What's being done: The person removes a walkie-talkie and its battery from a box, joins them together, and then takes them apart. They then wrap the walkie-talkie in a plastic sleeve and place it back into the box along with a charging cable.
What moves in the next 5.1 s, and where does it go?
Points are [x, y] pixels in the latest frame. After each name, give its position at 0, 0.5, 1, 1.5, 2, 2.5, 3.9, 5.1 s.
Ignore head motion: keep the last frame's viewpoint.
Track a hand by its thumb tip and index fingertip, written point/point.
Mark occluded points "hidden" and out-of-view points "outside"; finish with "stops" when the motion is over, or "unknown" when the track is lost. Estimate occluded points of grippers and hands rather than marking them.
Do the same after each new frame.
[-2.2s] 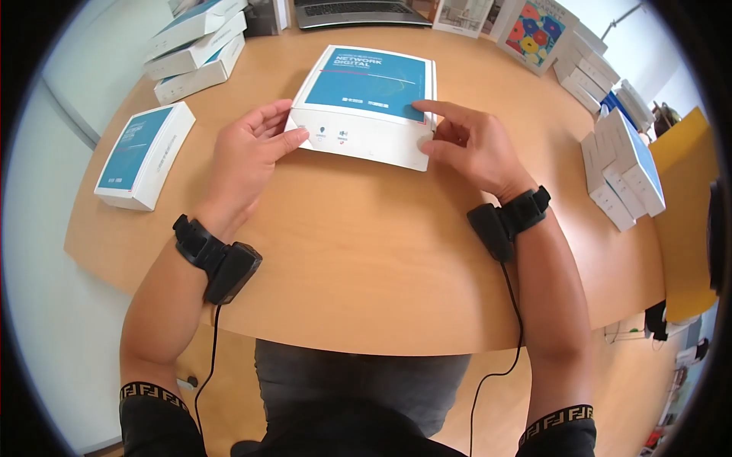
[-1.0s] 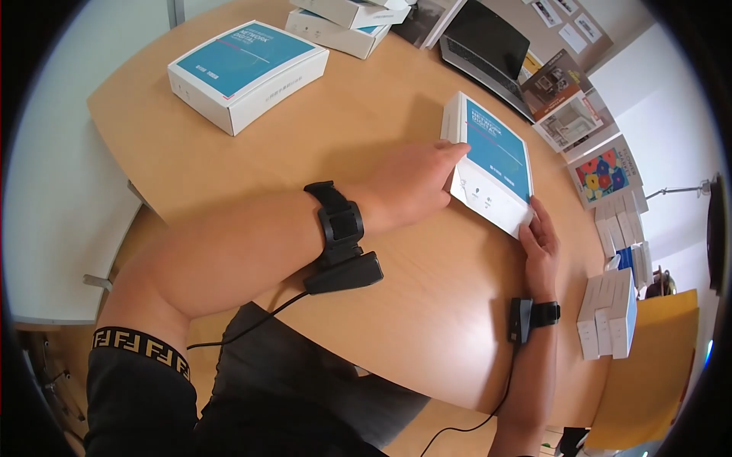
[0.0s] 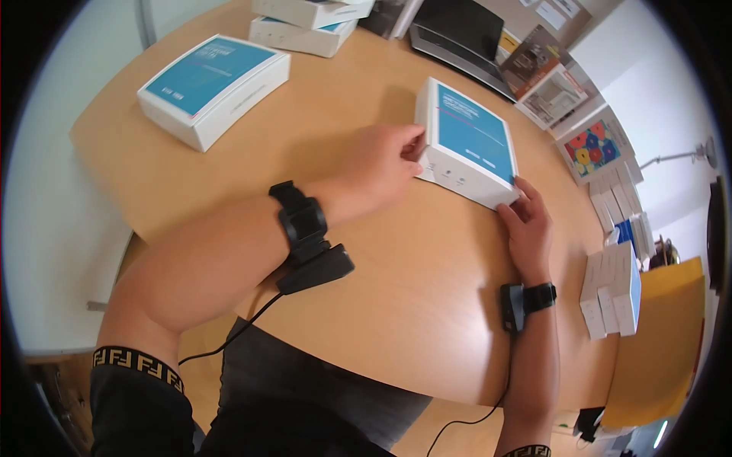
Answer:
white and teal cardboard box: [469, 143] [508, 159] [516, 183] [568, 259] [645, 292] [637, 279] [645, 285] [645, 285]
white and teal cardboard box: [213, 89] [213, 89] [213, 89] [213, 89] [213, 89] [213, 89] [223, 81] [452, 168]
left hand: [412, 169]/[426, 140] [413, 163]/[418, 133] [425, 179]/[434, 153] [428, 195]/[435, 176] [444, 202]/[442, 190] [442, 201]/[441, 194] [210, 40]/[199, 35] [450, 166]/[424, 127]
right hand: [502, 206]/[514, 178] [511, 199]/[514, 178] [536, 196]/[525, 191] [583, 284]/[575, 265] [655, 332]/[651, 324] [654, 314]/[652, 323] [512, 235]/[501, 235] [487, 259]/[514, 203]

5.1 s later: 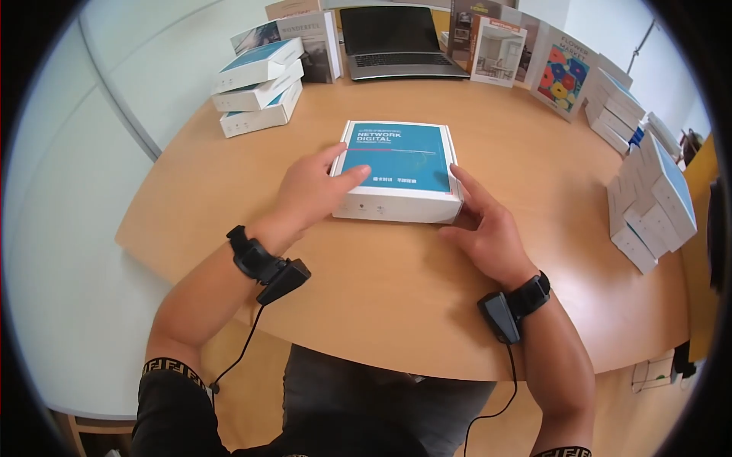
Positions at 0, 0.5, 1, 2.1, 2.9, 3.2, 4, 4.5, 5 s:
white and teal cardboard box: [397, 169] [404, 162] [402, 163] [416, 189] [424, 180] [431, 181] [409, 180] [389, 167] [387, 171]
black walkie-talkie: hidden hidden hidden [455, 186] [455, 186] [455, 186] [454, 186] [416, 161] [423, 169]
translucent white plastic sleeve: hidden hidden hidden [455, 183] [455, 183] [455, 183] [454, 184] [418, 159] [425, 167]
left hand: [366, 170]/[348, 150] [358, 149]/[350, 143] [340, 142]/[355, 139] [350, 171]/[366, 158] [372, 209]/[373, 195] [382, 223]/[376, 195] [392, 225]/[372, 197] [385, 211]/[363, 188] [386, 212]/[364, 189]
right hand: [444, 233]/[452, 171] [449, 216]/[466, 163] [441, 221]/[466, 164] [516, 199]/[543, 144] [486, 114]/[486, 99] [480, 134]/[478, 132] [457, 163]/[460, 160] [456, 145]/[450, 135] [439, 182]/[432, 147]

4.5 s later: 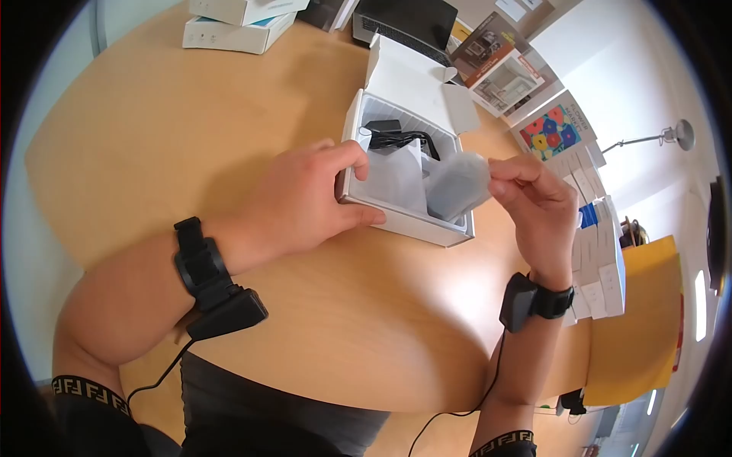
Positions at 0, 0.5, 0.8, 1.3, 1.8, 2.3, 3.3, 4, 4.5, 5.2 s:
white and teal cardboard box: [406, 171] [404, 175] [402, 176] [413, 174] [427, 174] stops
black walkie-talkie: [456, 187] [455, 198] [455, 200] [531, 172] [445, 213] [433, 210] [397, 211] [373, 208] [365, 180] [380, 168]
translucent white plastic sleeve: [459, 185] [458, 195] [457, 198] [533, 169] [453, 209] [445, 204] [401, 189] [376, 185] [363, 157] [386, 157]
left hand: [375, 221]/[355, 181] [376, 222]/[355, 182] [373, 222]/[357, 180] [382, 222]/[371, 161] [410, 279]/[393, 238] [393, 262]/[387, 240] [401, 244]/[391, 173] [391, 282]/[401, 202] [389, 238]/[390, 184] [399, 230]/[400, 196]
right hand: [493, 183]/[492, 170] [453, 211]/[457, 168] [444, 218]/[446, 176] [549, 155]/[553, 128] [412, 229]/[468, 120] [366, 252]/[400, 173] [337, 279]/[420, 165] [341, 273]/[414, 173] [332, 265]/[407, 161] [411, 152]/[394, 128]

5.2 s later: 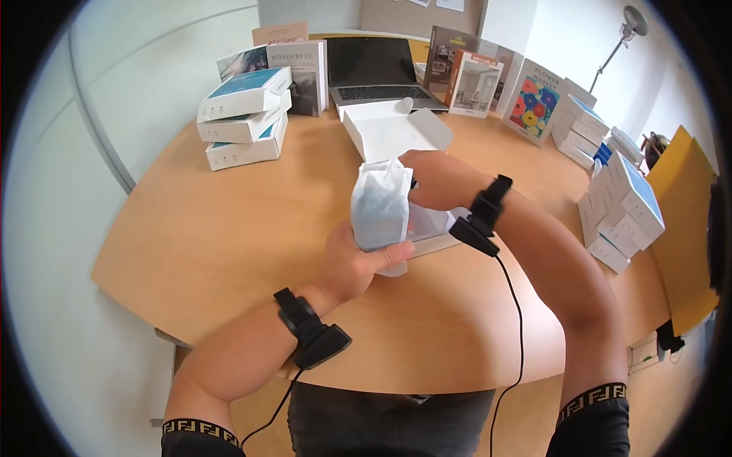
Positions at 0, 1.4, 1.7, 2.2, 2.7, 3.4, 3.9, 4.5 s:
white and teal cardboard box: [414, 211] [414, 211] [414, 211] [414, 211] [414, 211] [414, 211] [421, 187] [428, 184]
black walkie-talkie: [380, 215] [373, 204] [376, 203] [382, 201] [379, 205] [374, 203] [406, 239] [424, 238]
translucent white plastic sleeve: [381, 207] [373, 196] [376, 197] [382, 195] [379, 198] [374, 197] [407, 235] [428, 235]
black charging cable with small white packet: hidden [406, 167] [403, 158] [398, 142] [512, 198] [514, 206] stops
left hand: [410, 247]/[407, 225] [404, 229]/[397, 222] [404, 228]/[397, 218] [407, 231]/[399, 215] [408, 231]/[400, 227] [405, 230]/[395, 220] [422, 268]/[406, 230] [428, 278]/[410, 252]
right hand: [411, 190]/[393, 178] [410, 177]/[405, 162] [413, 184]/[400, 179] [404, 158]/[399, 142] [503, 188]/[512, 189] [456, 239]/[456, 213] [443, 208]/[445, 192] [445, 236]/[440, 206]

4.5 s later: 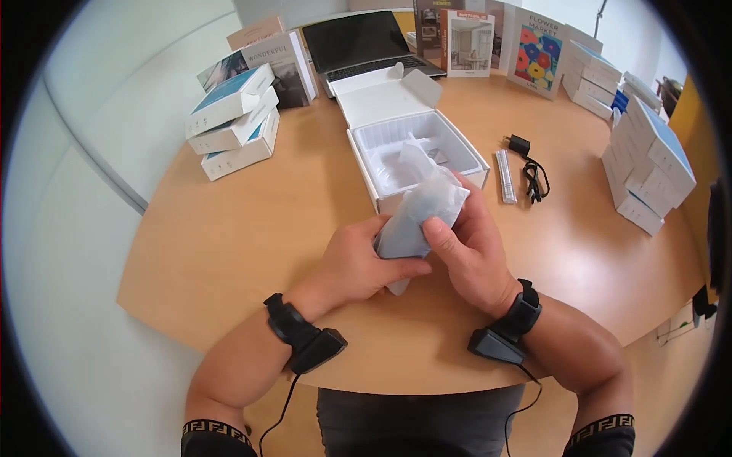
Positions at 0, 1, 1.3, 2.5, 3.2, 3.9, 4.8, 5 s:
black walkie-talkie: [416, 222] [400, 228] [401, 235] [410, 252] [396, 211] [406, 225] [433, 220] [432, 218]
translucent white plastic sleeve: [421, 217] [413, 226] [414, 236] [413, 256] [403, 206] [415, 219] [422, 230] [419, 234]
left hand: [427, 267]/[408, 238] [392, 242]/[379, 208] [385, 242]/[382, 211] [379, 251]/[397, 224] [409, 244]/[388, 206] [416, 254]/[398, 221] [414, 274]/[407, 269] [419, 272]/[415, 272]
right hand: [434, 218]/[430, 182] [461, 209]/[444, 222] [458, 215]/[451, 198] [425, 233]/[430, 229] [462, 205]/[457, 186] [460, 228]/[456, 180] [419, 240]/[446, 166] [414, 246]/[434, 175]

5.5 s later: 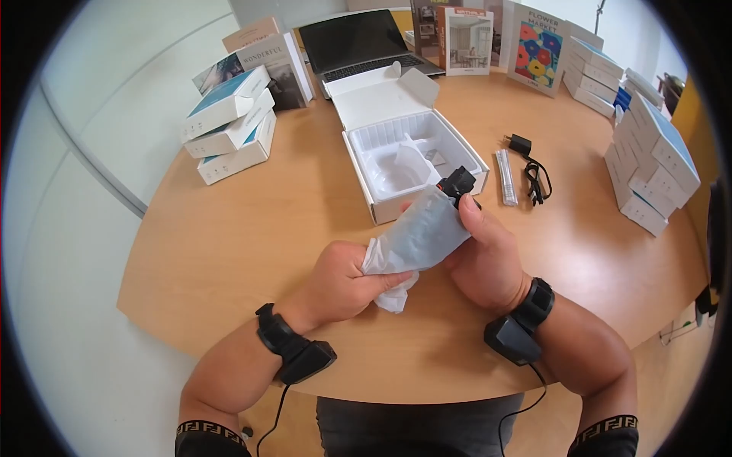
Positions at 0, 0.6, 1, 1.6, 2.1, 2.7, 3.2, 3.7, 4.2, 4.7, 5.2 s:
black walkie-talkie: [432, 222] [520, 167] [501, 174] [395, 238] [361, 225] [365, 229] [359, 239] stops
translucent white plastic sleeve: [414, 238] [410, 225] [420, 223] [445, 207] stops
left hand: [409, 274]/[408, 275] [405, 267]/[396, 248] [414, 272]/[393, 206] [413, 272]/[387, 213] [304, 199]/[356, 195] [312, 201]/[363, 197] [283, 204]/[363, 202] [305, 197]/[364, 205] [307, 197]/[362, 209] [313, 194]/[360, 210] [332, 205]/[359, 206]
right hand: [469, 190]/[424, 191] [555, 142]/[516, 145] [506, 177]/[486, 141] [392, 276]/[404, 184] [402, 269]/[388, 221] [404, 258]/[383, 227] [393, 265]/[375, 248] [395, 268]/[384, 240] [399, 266]/[384, 241] [395, 264]/[381, 243] [393, 291]/[381, 238]

